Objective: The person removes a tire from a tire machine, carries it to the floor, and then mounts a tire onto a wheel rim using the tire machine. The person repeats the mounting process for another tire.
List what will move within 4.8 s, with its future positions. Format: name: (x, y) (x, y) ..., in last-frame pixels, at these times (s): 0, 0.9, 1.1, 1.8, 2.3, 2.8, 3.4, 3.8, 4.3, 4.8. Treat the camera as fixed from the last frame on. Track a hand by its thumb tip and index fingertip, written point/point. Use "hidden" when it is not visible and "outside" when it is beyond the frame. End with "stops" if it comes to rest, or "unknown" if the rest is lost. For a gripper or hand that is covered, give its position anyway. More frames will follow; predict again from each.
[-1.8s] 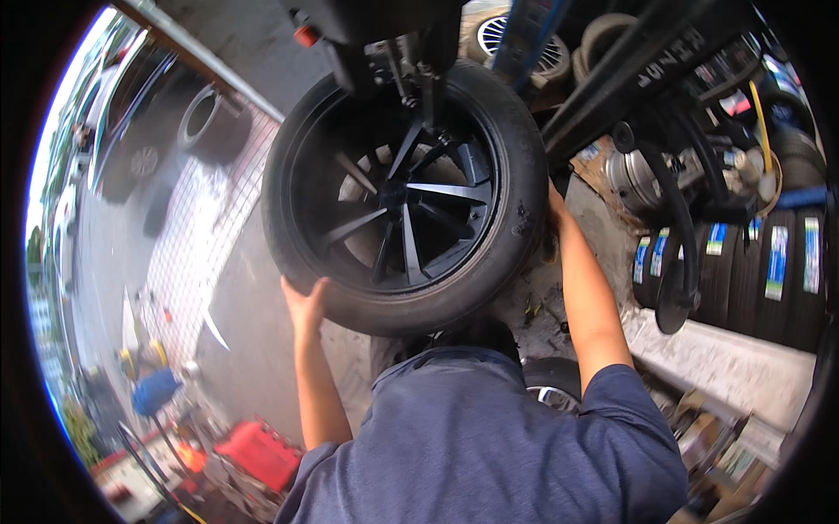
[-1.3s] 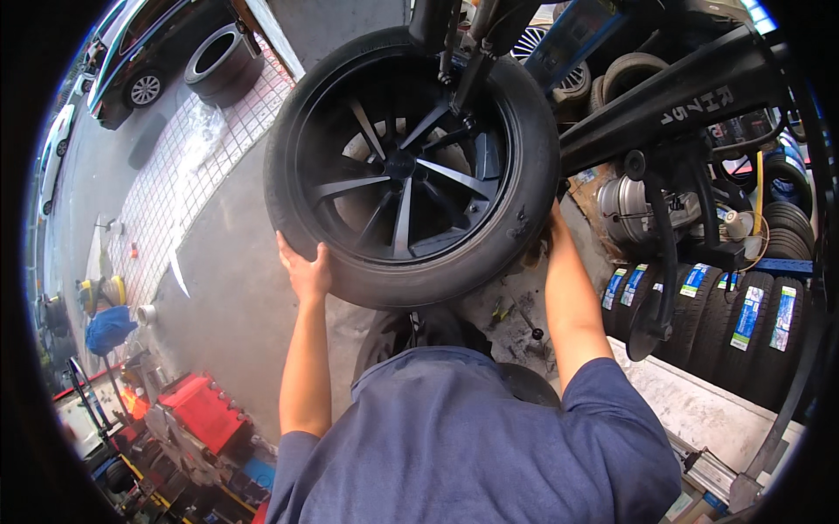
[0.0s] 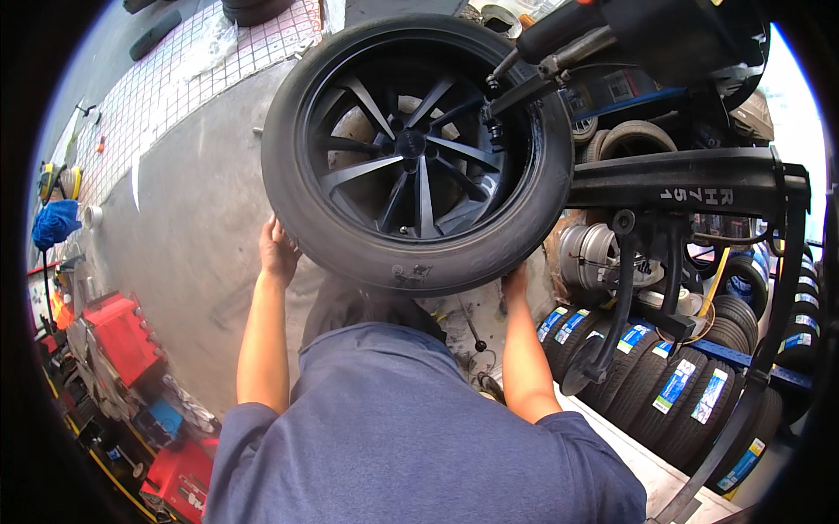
worn black tire: (417, 156) (410, 156) (409, 155) (404, 154) (407, 152) (400, 149) (397, 141) (389, 113) (404, 108) (419, 118)
small lubricant brush: hidden hidden hidden hidden (512, 224) (504, 196) (507, 216) (498, 212) (495, 226) (541, 207)
left hand: (273, 217)/(292, 209) (309, 230)/(332, 218) (305, 226)/(330, 213) (307, 229)/(338, 216) (306, 231)/(340, 218) (308, 238)/(351, 227) (271, 162)/(241, 159) (296, 77)/(277, 72) (284, 128)/(312, 129) (299, 158)/(327, 179)
right hand: (525, 254)/(508, 252) (572, 229)/(573, 216) (560, 218)/(565, 204) (453, 235)/(470, 210) (390, 242)/(422, 217) (369, 238)/(412, 194) (376, 247)/(416, 201) (374, 238)/(414, 184) (382, 196)/(420, 191) (427, 169)/(460, 196)

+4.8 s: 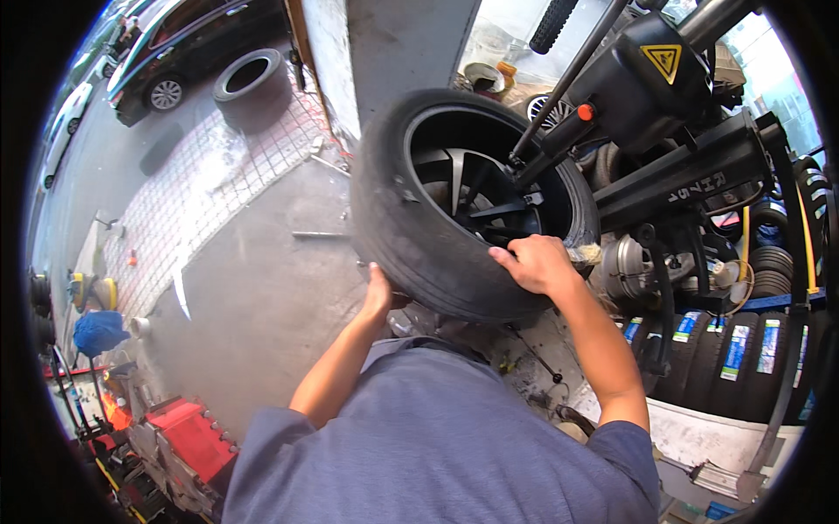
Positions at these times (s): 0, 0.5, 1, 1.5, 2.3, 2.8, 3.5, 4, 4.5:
worn black tire: (469, 207) (479, 204) (461, 207) (472, 201) (462, 199) (477, 208) (494, 209) (493, 208) (483, 202)
small lubricant brush: (583, 254) hidden hidden hidden hidden (535, 335) hidden hidden hidden
left hand: (372, 260)/(397, 272) (424, 245)/(423, 256) (310, 372)/(318, 378) (243, 369)/(248, 375) (269, 291)/(267, 288) (428, 193)/(444, 165) (536, 234)/(508, 228) (535, 239)/(520, 232) (495, 256)/(486, 244)
right hand: (496, 251)/(521, 263) (559, 204)/(559, 219) (550, 225)/(550, 228) (544, 242)/(565, 258) (544, 261)/(550, 263) (536, 263)/(538, 261) (584, 276)/(581, 281) (585, 278)/(581, 281) (566, 307)/(574, 298)

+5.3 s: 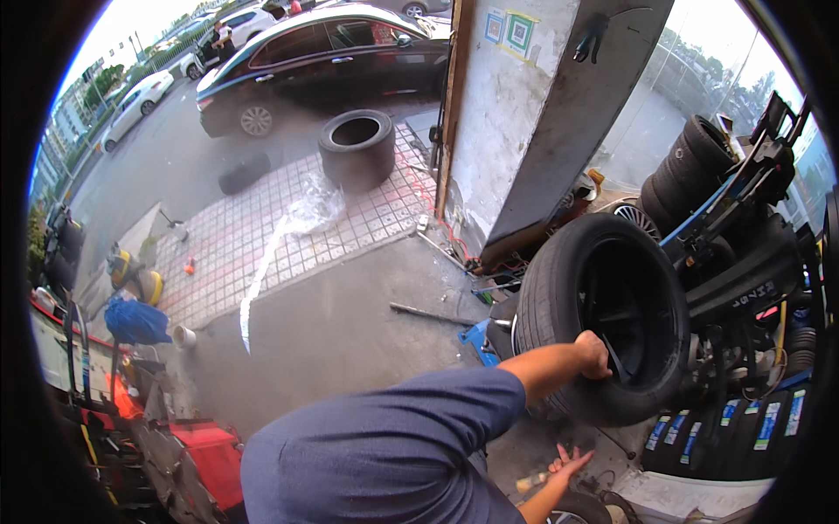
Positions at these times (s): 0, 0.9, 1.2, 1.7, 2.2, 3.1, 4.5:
worn black tire: (603, 318) (587, 294) (460, 265) (228, 309) (222, 333) (257, 205) (360, 102)
left hand: (611, 374)/(596, 363) (572, 323)/(540, 333) (452, 258)/(441, 280) (262, 321)/(267, 337) (228, 352)/(235, 369) (244, 225)/(248, 243) (343, 131)/(336, 134)
right hand: (597, 450)/(576, 447) (622, 419)/(614, 411) (579, 393)/(569, 396) (489, 377)/(489, 388) (424, 230)/(434, 235) (385, 191)/(389, 199) (300, 191)/(294, 199)

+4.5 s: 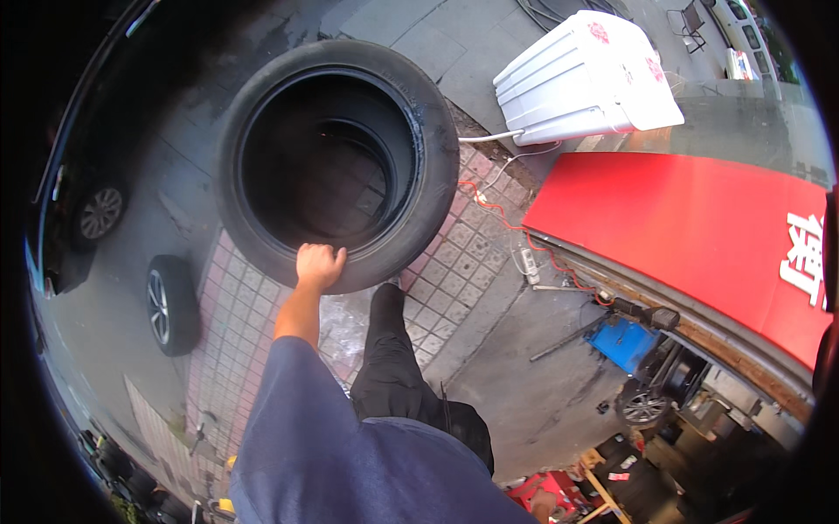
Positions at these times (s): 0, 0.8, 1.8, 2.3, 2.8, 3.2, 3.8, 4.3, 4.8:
worn black tire: (338, 166) (347, 205) (380, 212) stops
small lubricant brush: hidden hidden (460, 503) (516, 502) (561, 496) (610, 457) (663, 400) (685, 341) hidden
left hand: (343, 250)/(328, 260) (325, 227)/(314, 214) (483, 370)/(479, 364) (623, 403)/(625, 391) (674, 369)/(675, 362) (666, 370)/(667, 365) (666, 388)/(658, 387) (668, 402)/(655, 404) (666, 402)/(656, 405)
right hand: (542, 484)/(545, 491) (348, 511)/(346, 511) (473, 500)/(467, 499) (459, 496)/(456, 497) (566, 496)/(564, 494) (589, 484)/(587, 485) (670, 397)/(664, 399) (687, 342)/(684, 343) (670, 312)/(668, 308)

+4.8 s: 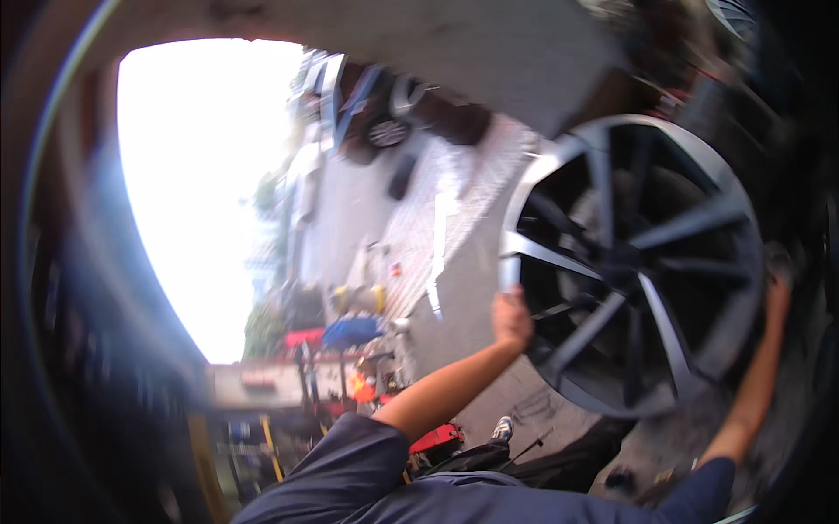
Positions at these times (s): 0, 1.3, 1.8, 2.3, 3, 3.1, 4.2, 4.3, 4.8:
black and silver alloy wheel rim: (627, 265) (667, 251) (680, 243) (648, 252) (660, 236) (668, 238) (660, 251) (660, 251) (650, 261)
left hand: (511, 284)/(512, 299) (510, 360)/(520, 360) (424, 404)/(428, 409) (447, 369)/(453, 372) (481, 351)/(486, 350) (488, 345)/(493, 344) (582, 314)/(584, 292) (585, 313)/(587, 289) (573, 298)/(553, 271)
right hand: (772, 279)/(773, 275) (611, 379)/(643, 371) (626, 331)/(658, 348) (612, 328)/(648, 347) (709, 232)/(735, 225) (716, 232)/(744, 231) (771, 243)/(748, 221) (769, 244)/(747, 224) (768, 257)/(744, 232)

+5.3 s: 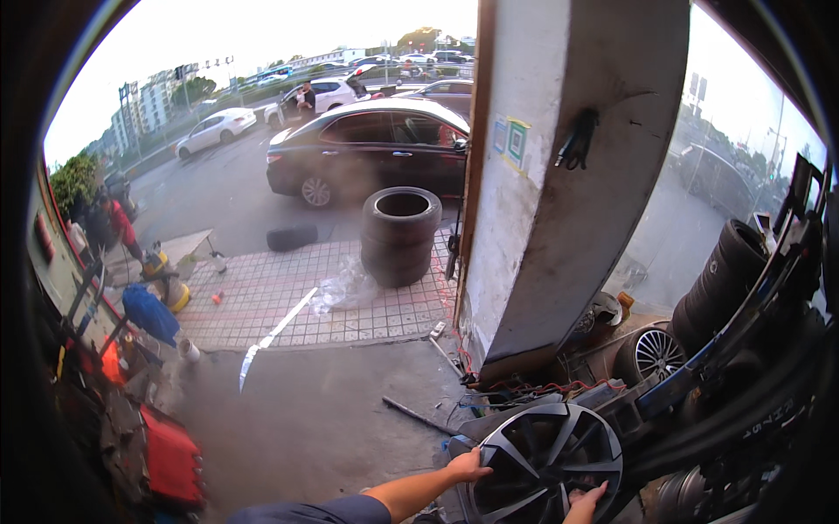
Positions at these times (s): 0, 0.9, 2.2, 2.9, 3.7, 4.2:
black and silver alloy wheel rim: (548, 472) (496, 472) outside outside stops
left hand: (493, 470)/(476, 454) (392, 500)/(386, 496) unknown
right hand: (610, 479)/(595, 471) (543, 449)/(526, 452) (201, 496)/(203, 506) (184, 522)/outside outside unknown

